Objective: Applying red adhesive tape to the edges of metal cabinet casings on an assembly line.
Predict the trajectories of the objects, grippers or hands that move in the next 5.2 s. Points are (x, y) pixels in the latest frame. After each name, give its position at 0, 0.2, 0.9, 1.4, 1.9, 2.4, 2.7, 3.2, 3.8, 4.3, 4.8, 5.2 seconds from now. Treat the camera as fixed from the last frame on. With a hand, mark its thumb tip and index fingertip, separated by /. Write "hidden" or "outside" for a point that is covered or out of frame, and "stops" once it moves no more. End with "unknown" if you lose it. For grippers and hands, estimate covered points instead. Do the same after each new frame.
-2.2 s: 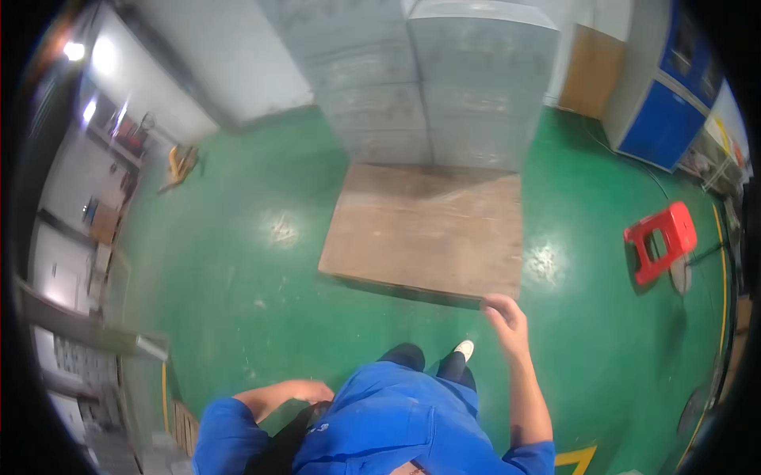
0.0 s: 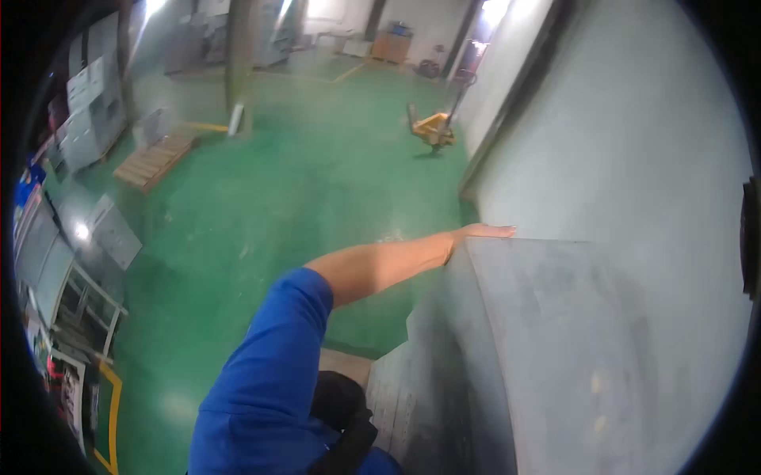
grey metal cabinet casing: (553, 356) (467, 333) (187, 277) (113, 285) (62, 257) (50, 252) (46, 251) (52, 258) (50, 262) (54, 263) (39, 258) (40, 258)
left hand: (512, 232)/(510, 251) (371, 228)/(381, 246) (103, 305)/(116, 312) (74, 341)/(80, 337) (45, 334)/(48, 332) unknown

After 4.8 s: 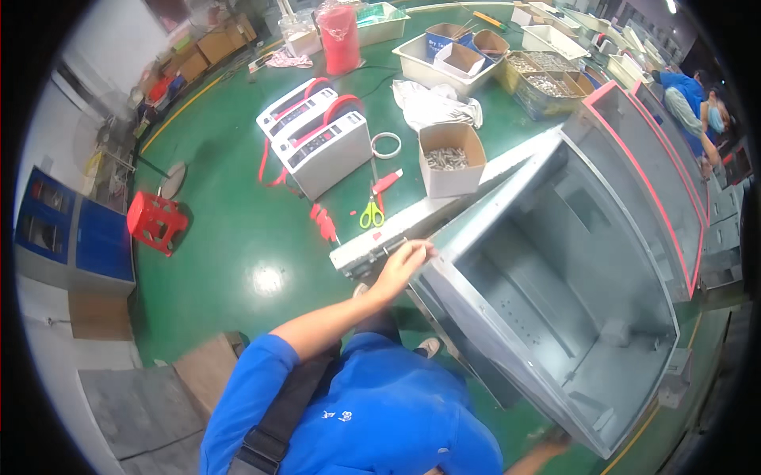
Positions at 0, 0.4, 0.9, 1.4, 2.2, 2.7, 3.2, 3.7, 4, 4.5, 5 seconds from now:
white cloth rag: (435, 107) (435, 107) (434, 122) (503, 51) (650, 342) (617, 414) (510, 283) (579, 130) (490, 15) (411, 168) (408, 185)
long red tape strip: hidden (266, 168) (266, 168) (266, 168) (266, 168) (266, 168) (266, 168) (266, 168) (266, 168) (266, 168) (281, 166)
left hand: (422, 252)/(428, 248) (330, 271)/(334, 267) (285, 285)/(289, 284) (355, 233)/(365, 223) (434, 175)/(448, 161) (413, 203)/(425, 188) (369, 223)/(378, 209) (316, 233)/(325, 221) (291, 245)/(298, 234) (275, 183)/(275, 172) (284, 163)/(280, 155)
right hand: (567, 440)/(562, 436) (375, 205)/(389, 189) (436, 121)/(454, 116) (570, 51)/(579, 19) (674, 357)/(676, 353) (595, 454)/(604, 450) (439, 314)/(498, 299) (637, 89)/(687, 83) outside (440, 158)/(460, 154) (396, 228)/(410, 212)

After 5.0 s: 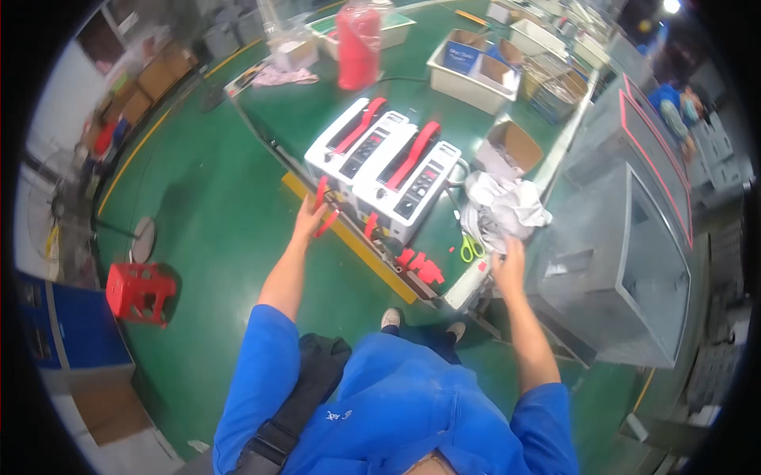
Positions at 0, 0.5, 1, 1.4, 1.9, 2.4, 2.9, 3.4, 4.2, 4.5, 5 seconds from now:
long red tape strip: (322, 208) (294, 257) (509, 390) (551, 407) (650, 351) (670, 329) (664, 337) (657, 339) stops
left hand: (327, 204)/(310, 194) (283, 267)/(282, 271) (493, 399)/(496, 393) (501, 398)/(503, 385) (576, 283)/(574, 280) (615, 252)/(610, 254) (607, 259)/(602, 259) (590, 251)/(585, 254) (590, 248)/(584, 252) stops
right hand: (495, 252)/(505, 235) (456, 377)/(456, 378) (517, 399)/(522, 385) (590, 413)/(592, 407) (669, 379)/(669, 379) (680, 359)/(679, 358) (677, 357)/(676, 358) (675, 357)/(672, 358) stops

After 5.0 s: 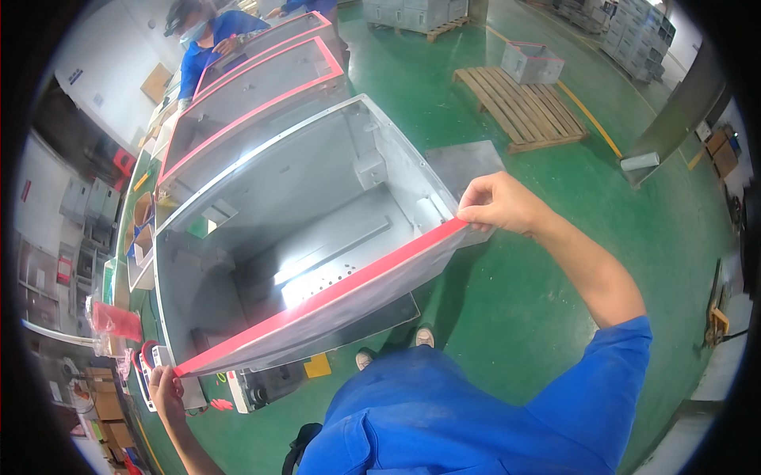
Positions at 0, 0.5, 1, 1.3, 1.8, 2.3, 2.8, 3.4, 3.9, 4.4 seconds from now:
long red tape strip: (327, 294) (324, 298) (320, 300) (317, 302) (319, 300) (317, 301) (320, 300) (322, 301) (317, 303) (298, 316)
right hand: (463, 214)/(467, 215) (464, 214)/(468, 215) (472, 204)/(469, 200) (472, 207)/(469, 205) (473, 200)/(468, 206) (464, 222)/(455, 218) (467, 216)/(457, 217) (466, 217)/(458, 219) (466, 217)/(458, 216) (464, 213)/(462, 191)

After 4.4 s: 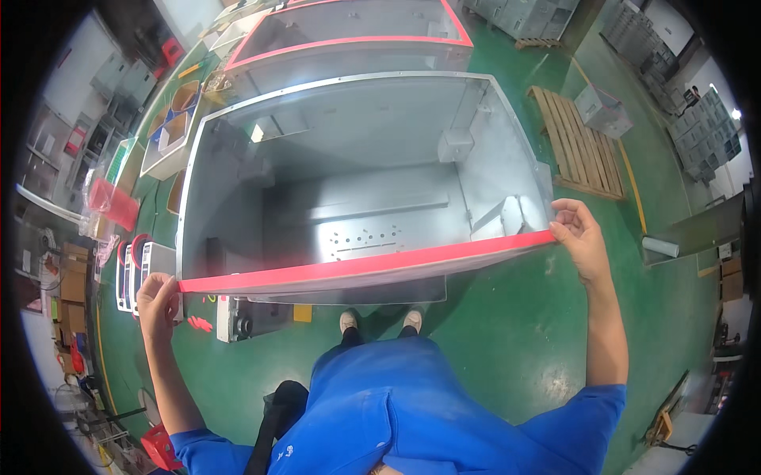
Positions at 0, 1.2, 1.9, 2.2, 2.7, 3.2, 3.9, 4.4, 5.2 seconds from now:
grey metal cabinet casing: (363, 190) (363, 190) (363, 190) (363, 190) (363, 190) (363, 190) (363, 190) (352, 181) (328, 180)
long red tape strip: (366, 265) (295, 278) (258, 290) (246, 293) (199, 311) (183, 315) (179, 307) (160, 305) (141, 300)
left hand: (170, 278)/(168, 284) (179, 277)/(177, 281) (184, 276)/(183, 278) (184, 276)/(183, 279) (190, 277)/(189, 276) (192, 276)/(189, 277) (196, 277)/(195, 274) (175, 276)/(180, 263) (194, 292)/(189, 274)
right hand: (551, 227)/(554, 207) (465, 265)/(464, 235) (468, 265)/(464, 234) (390, 283)/(383, 248) (371, 282)/(357, 251) (375, 279)/(361, 248) (366, 282)/(352, 253) (279, 297)/(260, 268) (252, 295)/(234, 272)

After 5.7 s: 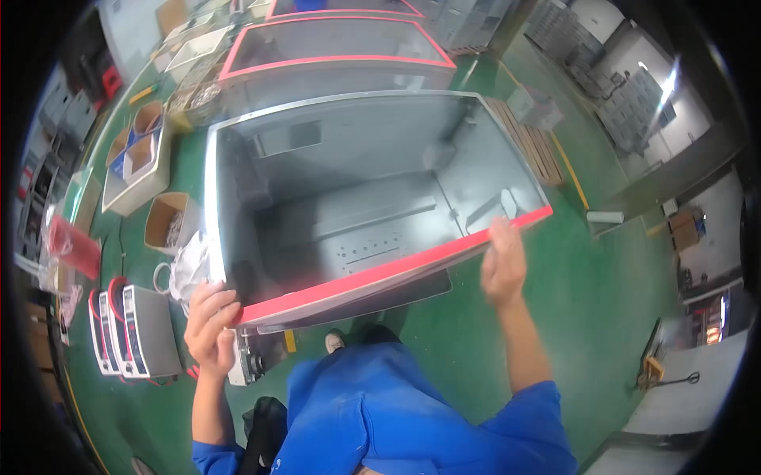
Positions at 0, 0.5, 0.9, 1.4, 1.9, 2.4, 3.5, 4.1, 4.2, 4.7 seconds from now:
grey metal cabinet casing: (369, 208) (356, 192) (366, 218) (329, 265) stops
long red tape strip: (398, 266) (393, 272) (432, 316) (402, 319) stops
left hand: (231, 328)/(232, 303) (249, 301)/(251, 283) (340, 330)/(339, 325) (268, 412)/(255, 394) (246, 464)/(247, 453) outside outside/(186, 471) outside/(190, 473) stops
right hand: (494, 248)/(494, 226) (543, 208)/(542, 193) (522, 208)/(526, 184) (375, 378)/(378, 370) (152, 380)/(141, 370) (121, 351)/(112, 341) stops

